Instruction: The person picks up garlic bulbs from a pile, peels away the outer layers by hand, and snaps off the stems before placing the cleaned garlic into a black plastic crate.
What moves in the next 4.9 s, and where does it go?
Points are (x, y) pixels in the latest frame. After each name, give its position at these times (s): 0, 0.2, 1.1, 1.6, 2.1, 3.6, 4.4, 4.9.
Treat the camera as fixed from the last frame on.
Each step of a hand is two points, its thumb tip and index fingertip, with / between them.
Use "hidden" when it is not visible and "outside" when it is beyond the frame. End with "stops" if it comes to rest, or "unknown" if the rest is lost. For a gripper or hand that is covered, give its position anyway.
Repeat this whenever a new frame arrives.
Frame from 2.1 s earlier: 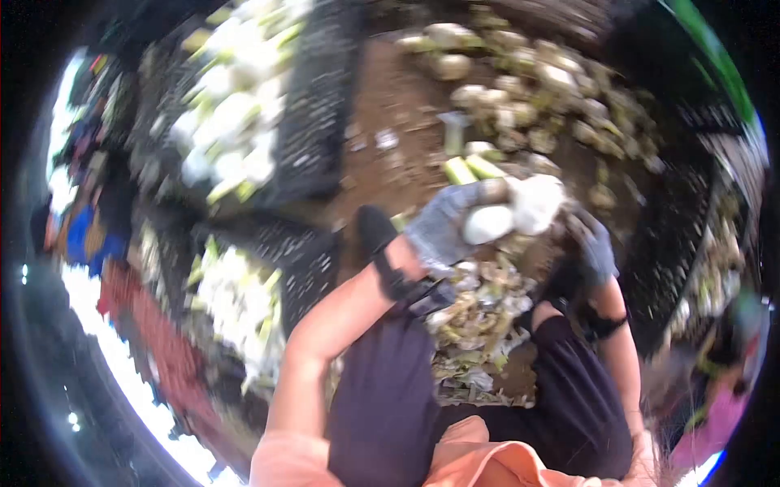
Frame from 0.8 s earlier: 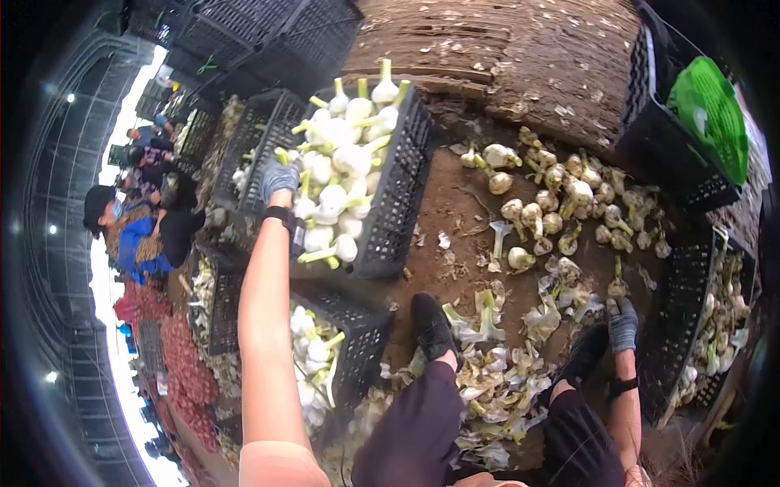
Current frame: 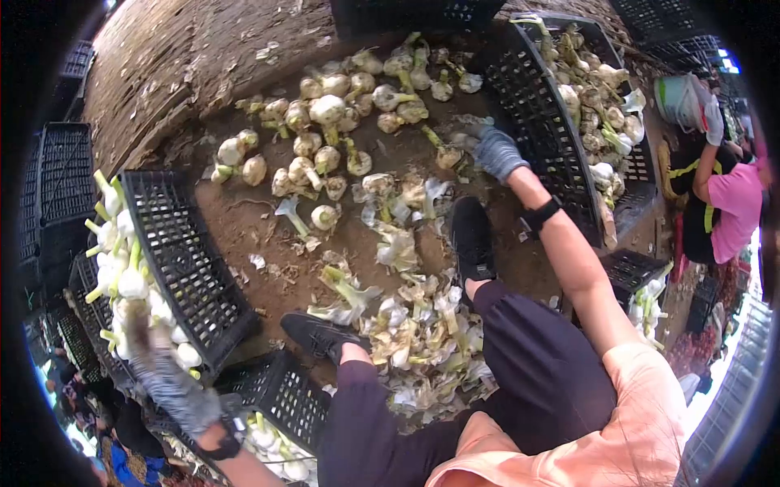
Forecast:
large garlic bulb with green stem: (447, 156) (433, 143) (392, 226) (383, 226) (383, 222) (381, 234) (391, 217) (373, 212)
left hand: (157, 325)/(137, 310) (387, 283)/(380, 260) (387, 245)/(383, 203) (367, 241)/(371, 204) (368, 235)/(363, 198) (372, 234)/(369, 223) (355, 223)/(372, 207) (340, 220)/(353, 215)
right hand: (458, 142)/(465, 132) (434, 139)/(446, 127) (409, 205)/(398, 194) (403, 218)/(397, 202) (396, 213)/(395, 203) (413, 227)/(401, 216) (438, 239)/(412, 226) (432, 272)/(404, 233)

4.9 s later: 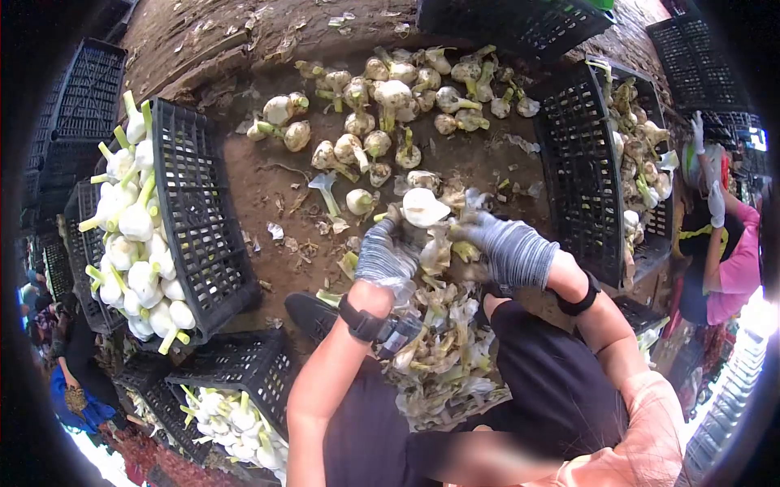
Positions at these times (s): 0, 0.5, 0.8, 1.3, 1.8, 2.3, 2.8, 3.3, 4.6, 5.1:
large garlic bulb with green stem: (422, 207) (434, 220) (414, 218) (315, 233) (122, 252) (129, 253) stops
garlic bulb with thick green stem: (360, 201) (360, 201) (360, 201) (360, 201) (360, 201) (362, 199) (404, 224) (404, 235) (396, 229) (408, 230)
left hand: (389, 207)/(403, 205) (398, 216)/(417, 205) (384, 218)/(393, 208) (267, 220)/(284, 213) (141, 238)/(114, 240) (358, 217)/(355, 184) (417, 248)/(390, 203) (424, 261)/(392, 213) (374, 218)/(388, 215) (407, 226)/(404, 209)
right hand: (475, 278)/(455, 235) (504, 201)/(487, 194) (446, 225)/(442, 192) (430, 259)/(421, 251) (448, 240)/(445, 227) (417, 231)/(422, 216) (409, 214)/(410, 206) (425, 223)/(420, 216) (430, 231)/(425, 218) (438, 248)/(424, 232)

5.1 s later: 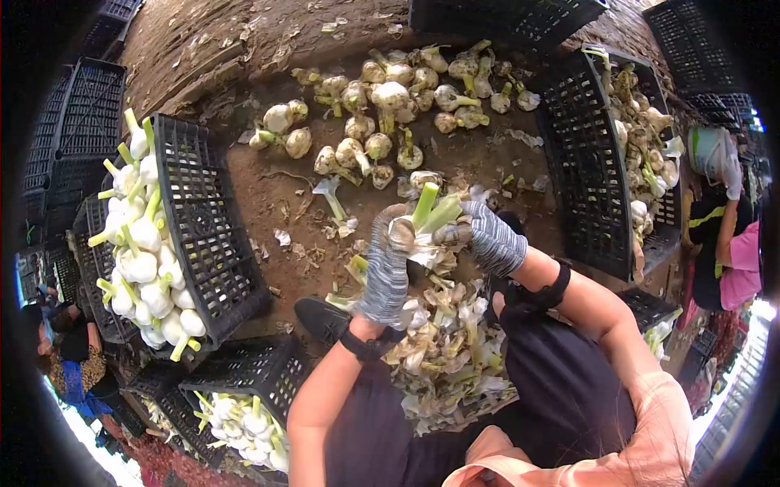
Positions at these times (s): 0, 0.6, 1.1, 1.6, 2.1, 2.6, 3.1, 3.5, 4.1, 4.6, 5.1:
garlic bulb with thick green stem: (411, 231) (396, 229) (391, 244) (382, 244) (389, 249) (360, 243) (376, 252) (391, 260) (405, 263) (403, 270) (404, 272)
small garlic bulb with thin stem: (381, 177) (381, 177) (381, 177) (381, 177) (381, 177) (381, 177) (388, 194) (410, 233) (423, 239) stops
left hand: (406, 228)/(404, 211) (396, 235)/(384, 213) (364, 239)/(379, 223) (359, 232)/(373, 218) (363, 230)/(379, 220) (331, 221)/(351, 218) (368, 223)/(384, 215) (418, 249)/(399, 221) (436, 260)/(411, 220) (387, 231)/(421, 226) (394, 231)/(422, 230)
right hand: (440, 248)/(426, 233) (435, 255)/(424, 219) (457, 308)/(443, 292) (443, 319)/(428, 302) (414, 255)/(400, 234) (403, 198)/(397, 186) (395, 214)/(390, 200) (447, 224)/(430, 203) (433, 227)/(427, 212) (446, 221)/(440, 223) (440, 225)/(435, 221)

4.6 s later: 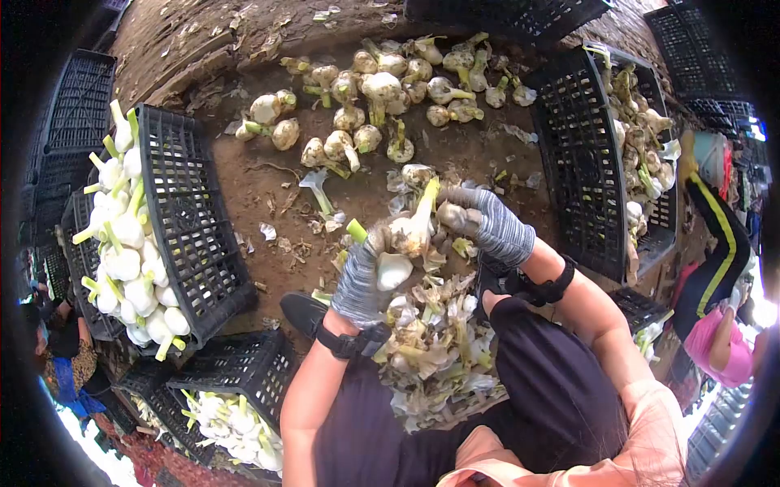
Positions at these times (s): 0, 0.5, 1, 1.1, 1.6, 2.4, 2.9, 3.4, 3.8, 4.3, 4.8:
garlic bulb with thick green stem: (391, 269) (392, 271) (390, 261) (390, 271) (378, 257) (351, 258) (373, 259) (370, 264) (372, 265) (370, 268) (374, 272)
small garlic bulb with thin stem: (409, 234) (409, 237) (405, 225) (401, 231) (411, 215) (406, 241) (416, 246) (427, 256) (423, 256) (390, 232) (389, 229)
left hand: (375, 229)/(411, 223) (383, 228)/(412, 227) (413, 243)/(401, 217) (387, 225)/(408, 224) (409, 246)/(378, 209) (386, 247)/(386, 226) (409, 252)/(409, 227) (412, 256)/(409, 238) (406, 255)/(405, 237) (371, 245)/(377, 228) (363, 238)/(375, 231)
right hand: (438, 219)/(431, 220) (430, 222)/(426, 218) (432, 225)/(424, 218) (433, 233)/(426, 223) (440, 222)/(438, 201) (438, 236)/(438, 207) (431, 239)/(429, 219) (447, 234)/(442, 222) (430, 251)/(429, 229) (445, 260)/(433, 247) (398, 227)/(411, 216)

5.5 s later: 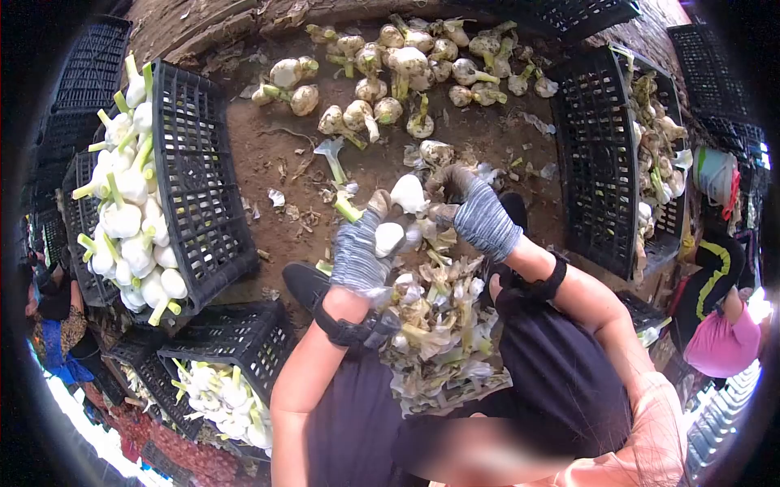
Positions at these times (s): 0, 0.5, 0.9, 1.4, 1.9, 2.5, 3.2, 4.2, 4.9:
garlic bulb with thick green stem: (388, 239) (382, 239) (336, 256) (238, 475) hidden hidden hidden hidden hidden
small garlic bulb with thin stem: (408, 192) (397, 193) (348, 214) (219, 462) hidden hidden hidden hidden hidden
garlic bulb with long stem: (436, 153) (436, 153) (436, 153) (436, 153) (436, 153) (436, 153) (436, 153) (426, 195) (408, 183)
left hand: (380, 196)/(393, 194) (367, 200)/(383, 198) (317, 226)/(331, 213) (216, 472)/(222, 468) (250, 378)/(227, 355) (421, 193)/(416, 181) (446, 224)/(447, 205) (457, 217)/(415, 165) (364, 174)/(394, 171)
right hand: (430, 210)/(435, 183) (437, 220)/(431, 198) (448, 213)/(445, 200) (444, 215)/(444, 205) (467, 179)/(470, 159) (453, 203)/(450, 218) (469, 213)/(466, 248) (439, 171)/(439, 171) (450, 218)/(435, 197)

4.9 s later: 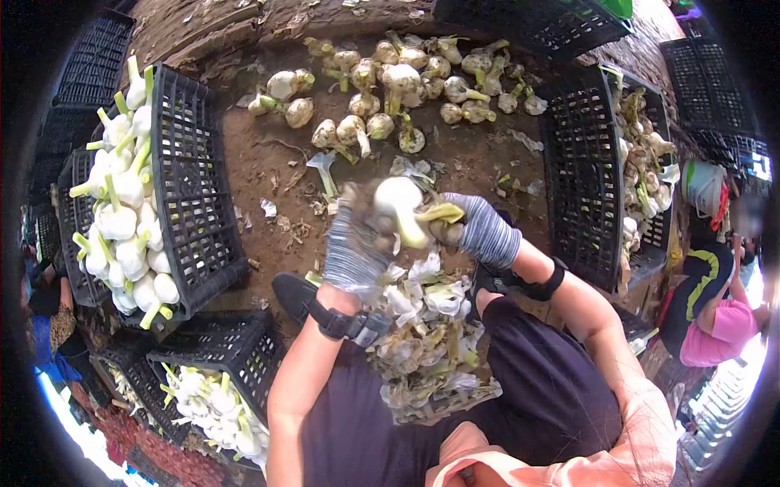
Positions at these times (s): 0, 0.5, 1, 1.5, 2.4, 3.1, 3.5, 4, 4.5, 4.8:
garlic bulb with long stem: (397, 198) (508, 172) (534, 150) (451, 193) (425, 203) (426, 222) (453, 216) (432, 213) (419, 215) (402, 206)
left hand: (356, 189)/(384, 187) (369, 215)/(366, 199) (400, 224)/(400, 209) (444, 237)/(411, 174) (419, 215)/(429, 194) (397, 207)/(424, 211) (426, 226)/(426, 206) (451, 241)/(422, 190) (416, 212)/(422, 198) (377, 200)/(402, 188)
right hand: (437, 234)/(423, 213) (458, 285)/(431, 259) (528, 171)/(550, 153) (487, 196)/(470, 194) (447, 196)/(439, 175) (457, 238)/(450, 227) (479, 208)/(477, 199) (463, 212)/(460, 205) (457, 277)/(443, 265) (458, 221)/(455, 204)

